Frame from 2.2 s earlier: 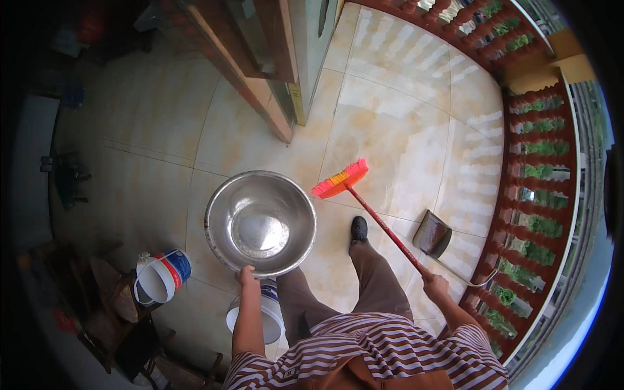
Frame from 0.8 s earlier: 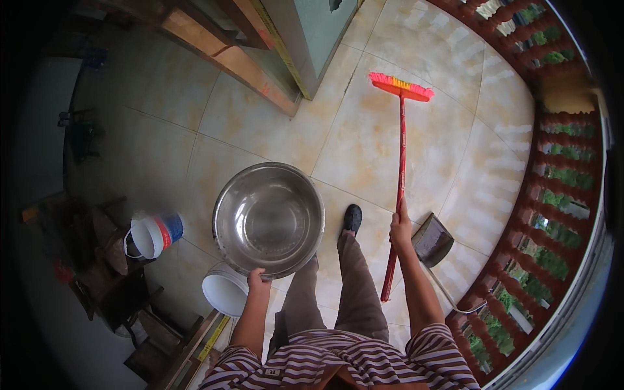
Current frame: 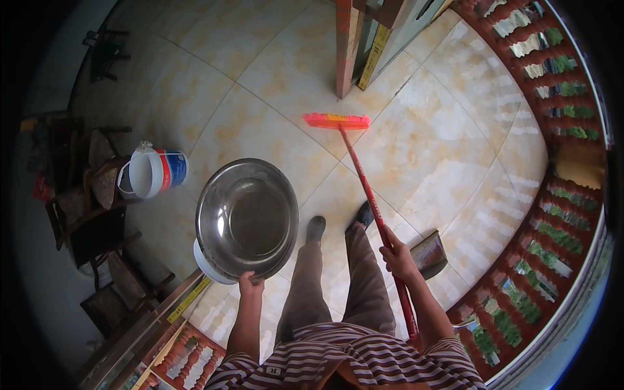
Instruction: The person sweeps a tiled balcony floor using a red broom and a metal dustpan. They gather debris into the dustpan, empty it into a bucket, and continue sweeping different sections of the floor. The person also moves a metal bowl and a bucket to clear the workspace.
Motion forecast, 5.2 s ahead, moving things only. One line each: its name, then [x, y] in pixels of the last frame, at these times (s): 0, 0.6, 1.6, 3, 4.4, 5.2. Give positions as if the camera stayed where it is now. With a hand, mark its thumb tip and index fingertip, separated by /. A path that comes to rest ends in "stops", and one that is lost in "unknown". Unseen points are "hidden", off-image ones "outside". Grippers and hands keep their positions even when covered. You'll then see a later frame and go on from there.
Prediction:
red broom: [369, 193] [366, 190] [405, 202] [355, 229] [353, 316] [318, 346]
metal bowl: [248, 220] [244, 230] [255, 179] [253, 167] stops
left hand: [251, 270]/[249, 264] [250, 278]/[249, 273] [258, 215]/[258, 212] [375, 255]/[376, 254] [381, 299]/[382, 296] [350, 332]/[350, 330]
right hand: [382, 247]/[385, 223] [366, 231]/[371, 208] [402, 254]/[404, 245] [406, 295]/[399, 283] [415, 381]/[405, 389] [364, 373]/[371, 381]

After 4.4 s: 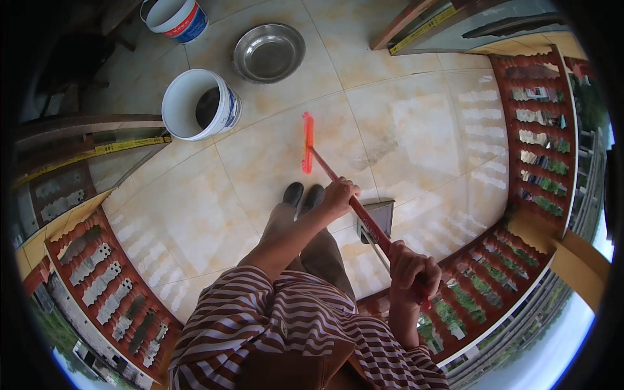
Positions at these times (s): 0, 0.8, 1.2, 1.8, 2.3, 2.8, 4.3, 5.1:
red broom: [336, 181] [267, 221] [261, 214] [333, 190] [324, 185] [270, 140] [182, 110] [200, 142]
large white bucket with blue label: [201, 104] [201, 104] [201, 104] [201, 104] [202, 105] [183, 142] [189, 192] [189, 192]
left hand: [351, 200]/[354, 197] [301, 230]/[303, 227] [290, 220]/[292, 217] [301, 174]/[297, 162] [219, 131]/[219, 131] [190, 177]/[193, 175] [207, 129]/[204, 127] [229, 162]/[227, 160]
right hand: [428, 256]/[402, 284] [347, 244]/[343, 274] [312, 240]/[315, 261] [364, 251]/[364, 243] [340, 239]/[341, 241] [295, 213]/[297, 215] [194, 127]/[198, 125] [215, 166]/[220, 160]

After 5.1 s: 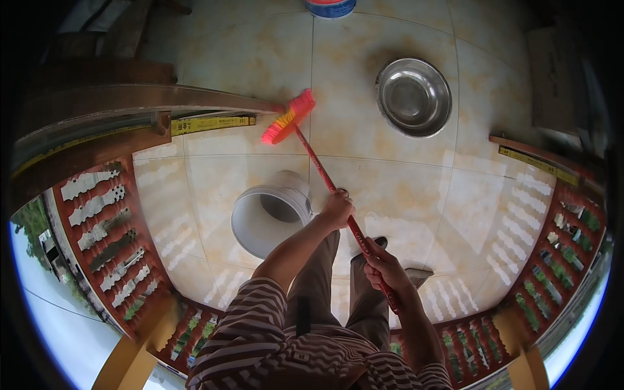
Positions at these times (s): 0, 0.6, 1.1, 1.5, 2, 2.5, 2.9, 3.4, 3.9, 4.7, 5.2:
red broom: [331, 188] [377, 226] [476, 299] [462, 311] [518, 304] [541, 249] [537, 260] [535, 260] [533, 250] [485, 258] [470, 275]
left hand: [351, 221]/[349, 218] [384, 249]/[382, 246] [459, 296]/[457, 293] [445, 300]/[445, 298] [502, 291]/[502, 288] [518, 244]/[520, 246] [522, 263]/[527, 267] unknown
right hand: [370, 260]/[366, 242] [436, 294]/[423, 286] [499, 353]/[479, 360] [491, 346]/[475, 353] [523, 346]/[512, 347] [553, 291]/[545, 297] [530, 286]/[530, 278] [528, 272]/[526, 271] [527, 258]/[524, 257] [477, 270]/[469, 265] [453, 288]/[448, 285]

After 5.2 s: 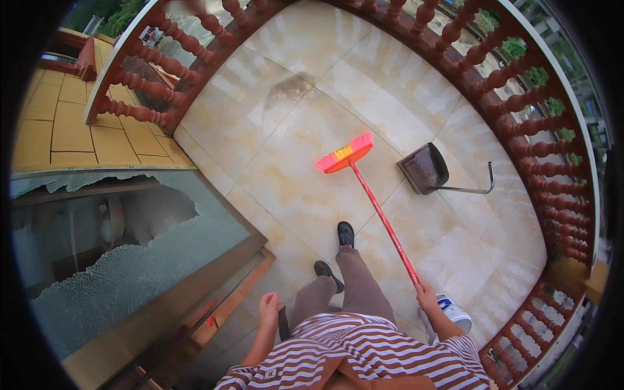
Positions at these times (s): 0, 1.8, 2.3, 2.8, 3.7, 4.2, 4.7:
red broom: [383, 219] [230, 154] [235, 65] [208, 125] [181, 99] [169, 92] [214, 32]
left hand: [274, 293]/[276, 293] [210, 223]/[214, 226] [221, 112]/[224, 114] [203, 165]/[208, 169] [146, 139]/[146, 134] [148, 94]/[142, 81] [158, 83]/[159, 83]
right hand: [415, 282]/[415, 272] [214, 208]/[213, 213] [224, 104]/[225, 111] [205, 162]/[208, 168] [185, 91]/[183, 94] [168, 99]/[169, 99] [218, 31]/[219, 31]

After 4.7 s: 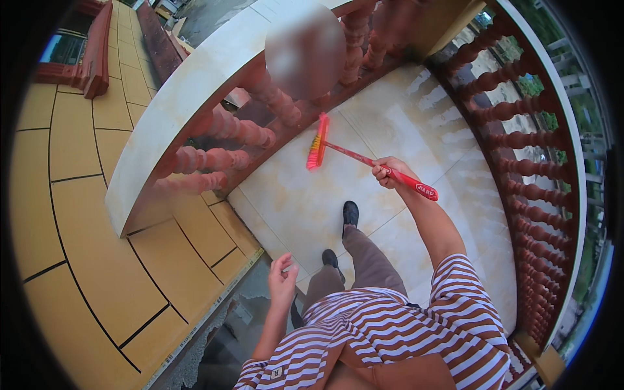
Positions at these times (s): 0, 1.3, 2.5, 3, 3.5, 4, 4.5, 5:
red broom: [363, 159] [434, 255] [419, 350] [431, 358] [450, 363] [463, 373] [451, 379] [443, 388]
left hand: [296, 267]/[290, 255] [365, 254]/[364, 249] [485, 319]/[483, 314] [493, 308]/[485, 309] [490, 305]/[484, 310] [492, 317]/[489, 316] [488, 364]/[487, 362] [493, 351]/[492, 349]
right hand: [371, 164]/[372, 166] [409, 307]/[413, 302] [391, 362]/[387, 358] [412, 368]/[408, 365] [433, 372]/[431, 370] [454, 375]/[453, 374] [444, 379]/[443, 378] [441, 385]/[439, 385]

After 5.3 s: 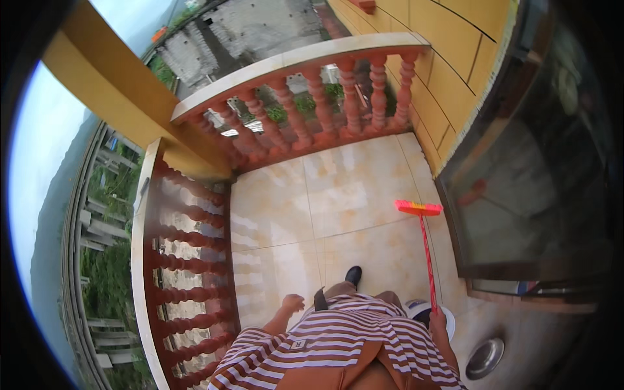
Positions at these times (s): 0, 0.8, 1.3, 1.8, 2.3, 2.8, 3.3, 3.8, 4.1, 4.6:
red broom: [429, 261] [437, 186] [429, 161] [428, 163] [415, 124] [413, 95] [384, 92] [356, 117] [334, 110] [286, 147]
left hand: [303, 298]/[303, 301] [348, 259]/[347, 262] [343, 244]/[343, 248] [353, 245]/[353, 248] [417, 134]/[413, 130] [410, 68]/[407, 82] [397, 63]/[392, 73] [358, 95]/[358, 100] [361, 81]/[348, 88] [280, 133]/[277, 137]
right hand: [432, 314]/[432, 307] [449, 222]/[448, 220] [443, 196]/[442, 194] [441, 197]/[440, 195] [408, 141]/[404, 145] [406, 117]/[407, 114] [377, 119]/[379, 118] [351, 145]/[353, 144] [333, 140]/[335, 137] [294, 169]/[295, 168]

